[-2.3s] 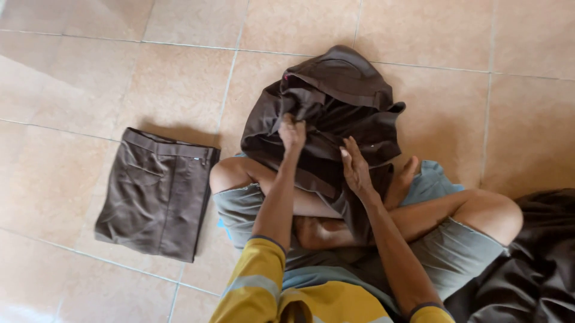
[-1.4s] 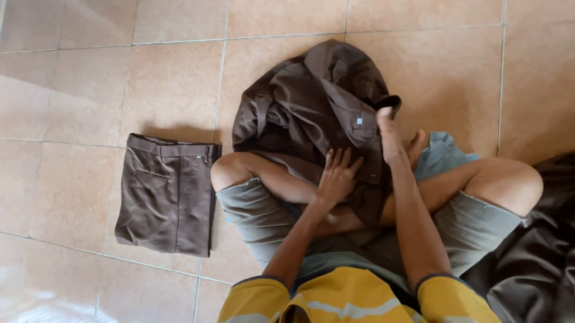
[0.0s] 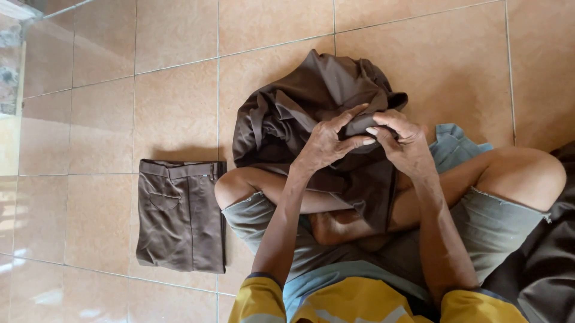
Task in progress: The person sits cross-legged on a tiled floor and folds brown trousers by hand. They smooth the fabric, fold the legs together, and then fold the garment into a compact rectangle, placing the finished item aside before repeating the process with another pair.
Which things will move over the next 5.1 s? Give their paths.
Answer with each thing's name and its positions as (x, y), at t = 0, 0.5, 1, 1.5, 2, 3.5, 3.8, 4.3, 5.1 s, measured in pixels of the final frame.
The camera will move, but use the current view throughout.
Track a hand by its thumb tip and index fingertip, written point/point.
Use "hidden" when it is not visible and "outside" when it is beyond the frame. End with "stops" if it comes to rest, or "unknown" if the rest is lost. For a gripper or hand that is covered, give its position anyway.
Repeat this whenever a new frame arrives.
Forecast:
brown trousers: (319, 126) (322, 127) (322, 126) (319, 123) (323, 123) (276, 120) (275, 123) (332, 93) (362, 86)
left hand: (372, 142)/(369, 105) (259, 132)/(264, 132) (257, 137)/(262, 134) (355, 117)/(352, 117) (286, 95)/(285, 89) (221, 126)/(222, 130) (227, 126)/(231, 131) (221, 138)/(227, 139) (215, 131)/(215, 136)
right hand: (370, 131)/(371, 117) (387, 120)/(382, 114) (356, 167)/(368, 144) (361, 132)/(372, 123) (378, 129)/(388, 124) (299, 191)/(313, 150) (317, 172)/(322, 161) (494, 97)/(524, 48) (406, 104)/(403, 98)

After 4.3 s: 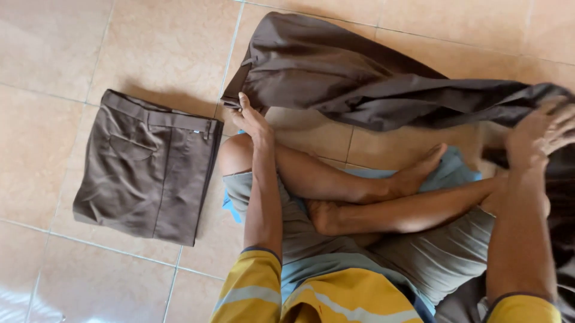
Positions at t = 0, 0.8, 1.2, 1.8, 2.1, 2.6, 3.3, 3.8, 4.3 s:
brown trousers: (377, 85) (399, 89) (403, 92) (384, 100) (384, 93) (379, 96) (389, 103) (396, 104) (411, 104)
left hand: (241, 95)/(243, 99) (236, 84)/(227, 90) (230, 94)/(222, 102) (215, 94)/(211, 103) (204, 82)/(187, 92) (204, 88)/(190, 99) (213, 97)/(209, 101) (213, 95)/(196, 106) (406, 132)/(402, 119)
right hand: (504, 134)/(547, 100) (420, 118)/(418, 112) (451, 101)/(448, 92) (388, 160)/(392, 144) (410, 128)/(417, 128) (407, 143)/(407, 134) (457, 135)/(449, 135) (465, 132)/(459, 133) (479, 115)/(474, 124)

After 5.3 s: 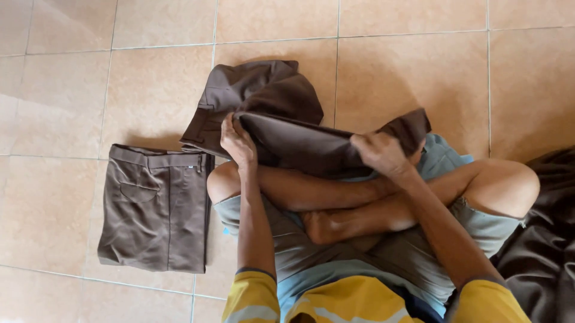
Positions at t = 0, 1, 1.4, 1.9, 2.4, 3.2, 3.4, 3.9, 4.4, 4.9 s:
brown trousers: (287, 121) (314, 82) (307, 100) (313, 100) (319, 96) (300, 99) (276, 101) (292, 98) (339, 99) (333, 95)
left hand: (236, 119)/(236, 112) (240, 134)/(242, 126) (284, 132)/(279, 115) (290, 119)/(280, 106) (272, 125)/(263, 107) (297, 130)/(293, 110) (304, 139)/(302, 119) (310, 139)/(306, 121) (313, 138)/(307, 130) (319, 145)/(317, 123)
right hand: (361, 144)/(350, 139) (420, 127)/(417, 118) (428, 114)/(440, 116) (431, 104)/(445, 104) (443, 105)/(452, 108) (430, 89)/(436, 86) (359, 84)/(362, 85) (409, 105)/(424, 100) (416, 115)/(439, 107) (417, 92)/(416, 84)

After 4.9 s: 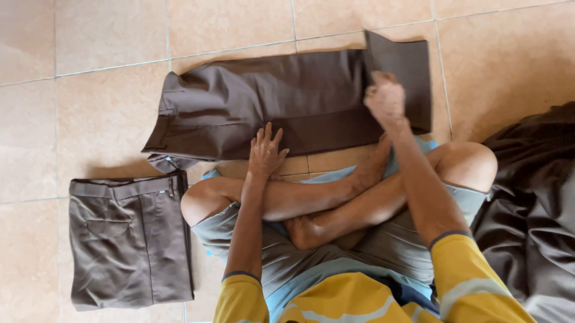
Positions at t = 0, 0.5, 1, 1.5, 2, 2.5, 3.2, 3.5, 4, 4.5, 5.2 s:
brown trousers: (292, 100) (269, 106) (305, 104) (302, 103) (305, 104) (305, 103) (305, 103) (303, 104) (300, 100) (306, 98) (308, 107)
left hand: (287, 152)/(280, 131) (285, 153)/(277, 138) (283, 144)/(276, 142) (204, 137)/(203, 157) (211, 155)/(202, 166) (215, 120)/(209, 123) (239, 110)/(222, 113) (226, 111)/(228, 110) (236, 117)/(221, 114) (273, 142)/(237, 126) (322, 142)/(322, 129)
right hand: (371, 87)/(369, 79) (374, 96)/(399, 91) (337, 113)/(358, 90) (305, 146)/(322, 113) (306, 147)/(323, 115) (306, 149)/(323, 115) (309, 145)/(324, 112) (308, 146)/(324, 113) (308, 147)/(323, 114) (309, 148)/(327, 114) (415, 104)/(432, 101)

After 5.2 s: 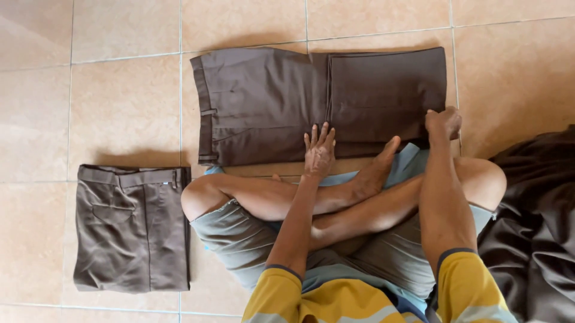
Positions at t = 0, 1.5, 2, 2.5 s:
brown trousers: (322, 106) (306, 102) (301, 103) (297, 104)
left hand: (333, 142)/(334, 129) (282, 129)/(269, 131) (266, 126)/(259, 128) (252, 136)/(235, 138)
right hand: (430, 112)/(448, 110) (381, 107)/(390, 108) (369, 110)/(377, 111) (329, 126)/(340, 103)

